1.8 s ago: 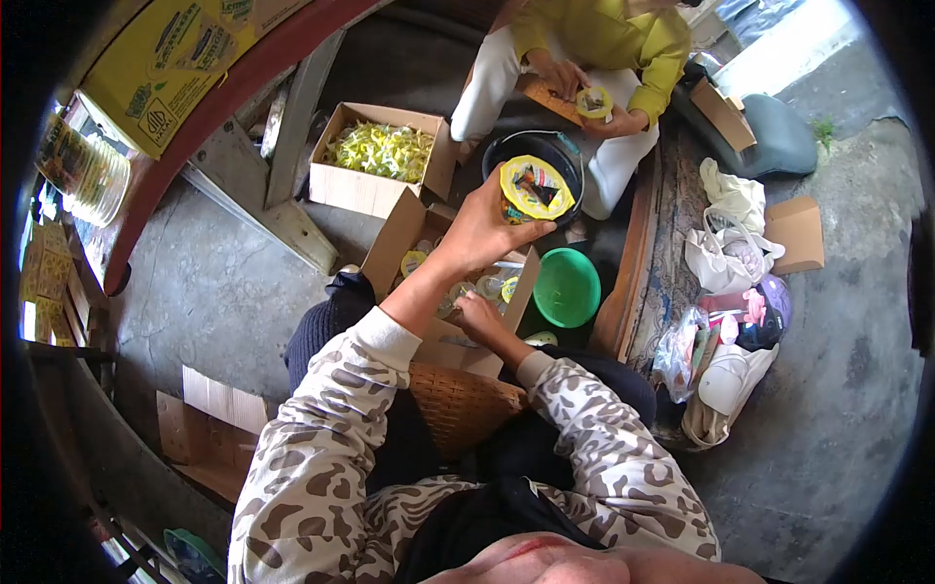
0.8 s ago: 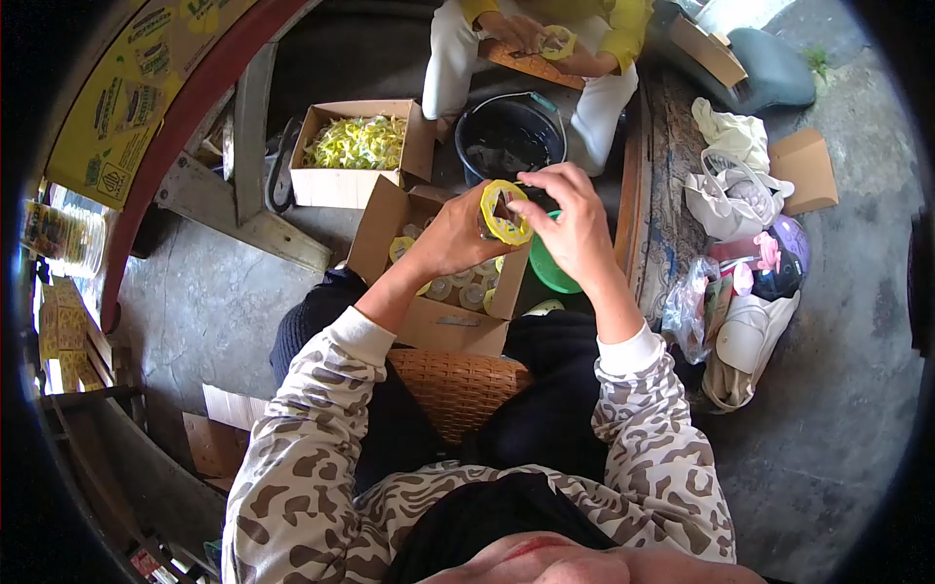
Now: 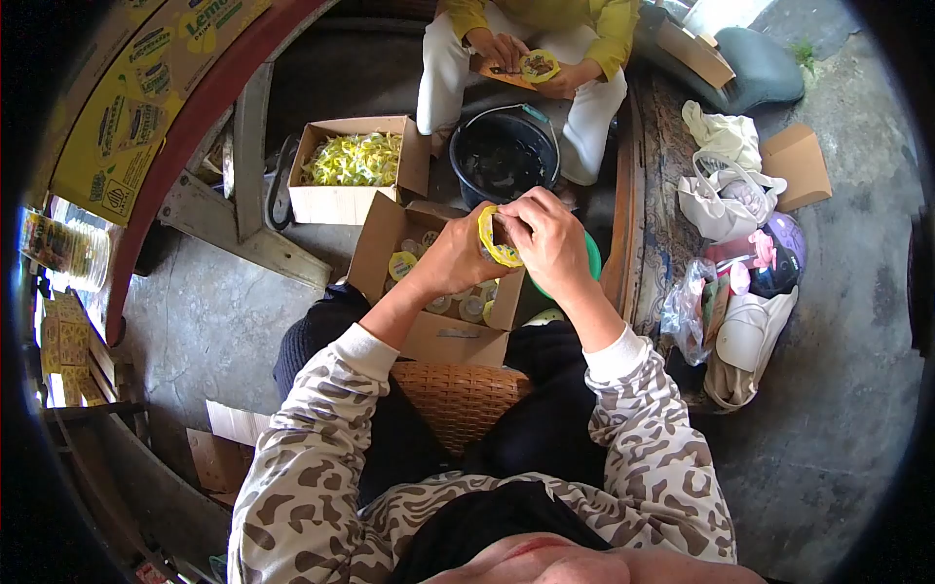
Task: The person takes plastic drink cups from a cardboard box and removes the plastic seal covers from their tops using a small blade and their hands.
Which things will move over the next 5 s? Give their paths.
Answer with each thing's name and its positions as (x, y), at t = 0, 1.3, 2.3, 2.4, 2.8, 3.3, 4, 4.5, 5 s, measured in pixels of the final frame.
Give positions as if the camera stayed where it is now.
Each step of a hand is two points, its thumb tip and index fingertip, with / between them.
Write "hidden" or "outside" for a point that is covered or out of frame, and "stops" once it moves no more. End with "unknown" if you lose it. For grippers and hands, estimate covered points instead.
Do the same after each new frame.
clear plastic cup with yellow seal: (497, 238) (465, 210) (470, 216) (469, 217) (468, 217) (462, 220) (469, 200) (471, 193) (441, 180)
left hand: (515, 267)/(505, 222) (485, 231)/(470, 197) (481, 233)/(472, 200) (480, 235)/(472, 202) (478, 233)/(470, 202) (472, 233)/(464, 202) (480, 214)/(470, 185) (478, 210)/(462, 176) (453, 197)/(421, 144)
right hand: (506, 219)/(509, 212) (560, 277)/(560, 279) (549, 274)/(554, 264) (538, 267)/(542, 257) (530, 259)/(528, 257) (564, 244)/(569, 244) (533, 263)/(532, 262) (556, 238)/(557, 242) (405, 125)/(412, 110)

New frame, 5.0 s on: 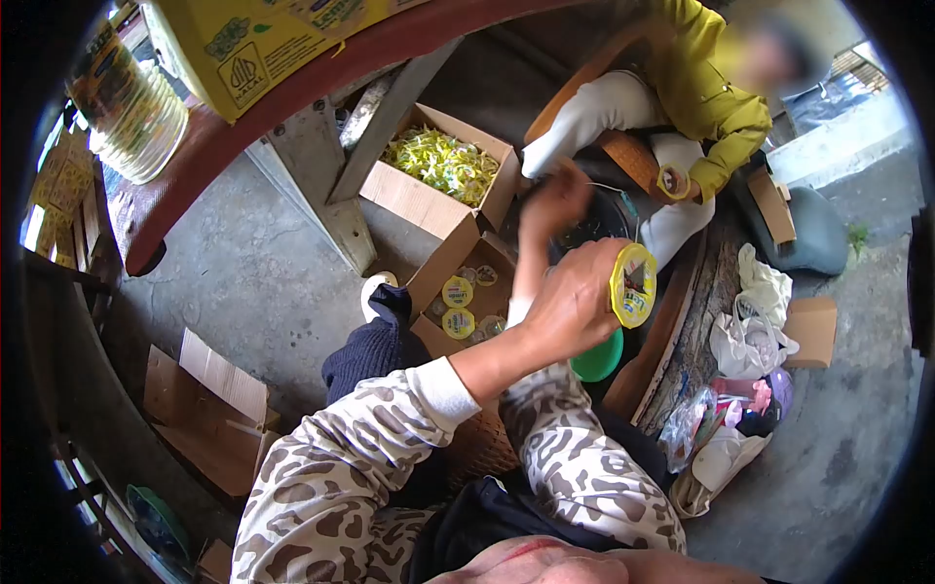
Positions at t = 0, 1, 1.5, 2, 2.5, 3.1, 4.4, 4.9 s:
clear plastic cup with yellow seal: (630, 286) (614, 240) (612, 233) (609, 238) (603, 245) (613, 295) (599, 300) (608, 313)
small metal blade: hidden hidden hidden hidden (575, 308) (666, 306) (629, 319) (629, 328)
left hand: (626, 302)/(635, 249) (618, 264)/(609, 225) (618, 256)/(613, 195) (615, 258)/(607, 221) (616, 274)/(610, 231) (617, 320)/(620, 282) (605, 332)/(604, 303) (613, 344)/(614, 324)
right hand: (549, 175)/(561, 164) (536, 328)/(532, 321) (490, 361)/(490, 360) (491, 353)/(492, 353) (575, 316)/(582, 307) (675, 318)/(678, 315) (639, 339)/(646, 331) (636, 340)/(641, 339)

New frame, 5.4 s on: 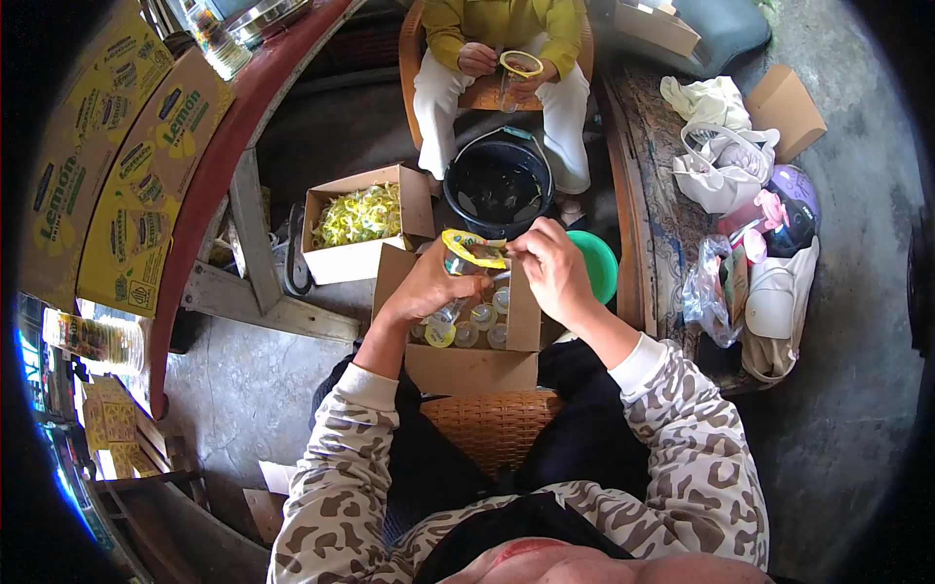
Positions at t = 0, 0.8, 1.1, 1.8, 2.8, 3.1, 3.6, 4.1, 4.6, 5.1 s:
small metal blade: (497, 248) (495, 255) (492, 253) (496, 248) (484, 266) (492, 256) (494, 250) (498, 246) (493, 250) (486, 263)
left hand: (488, 281)/(485, 257) (489, 287)/(484, 255) (483, 281)/(479, 250) (479, 277)/(460, 236) (471, 294)/(471, 266) (472, 281)/(457, 244) (478, 268)/(472, 247) (482, 277)/(472, 240) (473, 274)/(456, 230) (483, 285)/(473, 254)
right hand: (523, 257)/(519, 252) (516, 264)/(512, 260) (510, 264)/(512, 259) (518, 254)/(515, 253) (506, 279)/(504, 276) (505, 262)/(509, 262) (517, 263)/(512, 256) (521, 260)/(516, 257) (514, 260)/(512, 258) (507, 274)/(501, 268)

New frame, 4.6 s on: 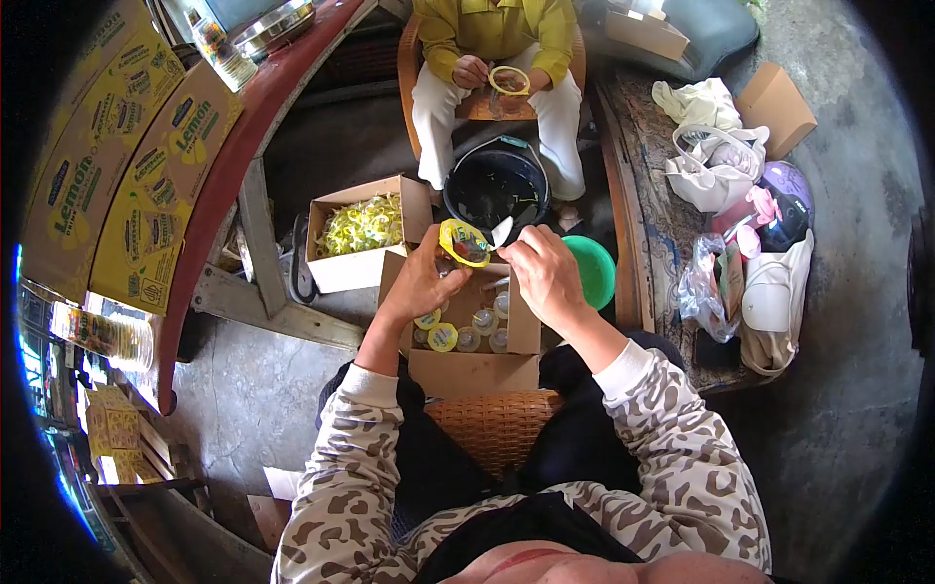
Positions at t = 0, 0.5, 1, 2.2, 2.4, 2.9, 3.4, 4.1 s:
left hand: (473, 273)/(455, 233) (482, 283)/(472, 254) (476, 290)/(473, 270) (478, 281)/(470, 246) (473, 275)/(466, 242) (482, 278)/(471, 242) (484, 292)/(480, 260) (476, 283)/(469, 259)

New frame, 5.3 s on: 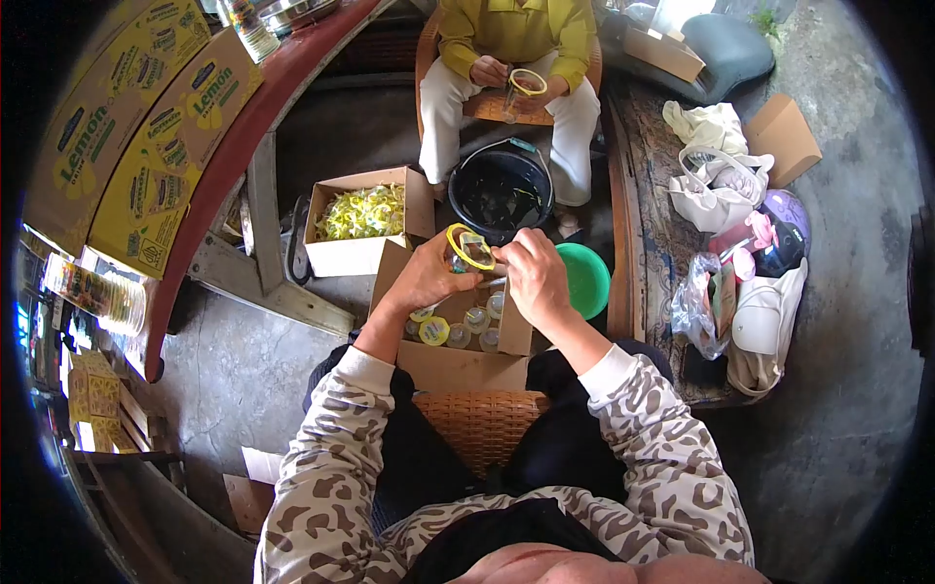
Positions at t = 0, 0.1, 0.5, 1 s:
clear plastic cup with yellow seal: (467, 253) (461, 250) (455, 257) (457, 237)
right hand: (507, 257)/(503, 258) (509, 257)/(511, 258) (503, 258)/(506, 260) (521, 251)/(524, 245)

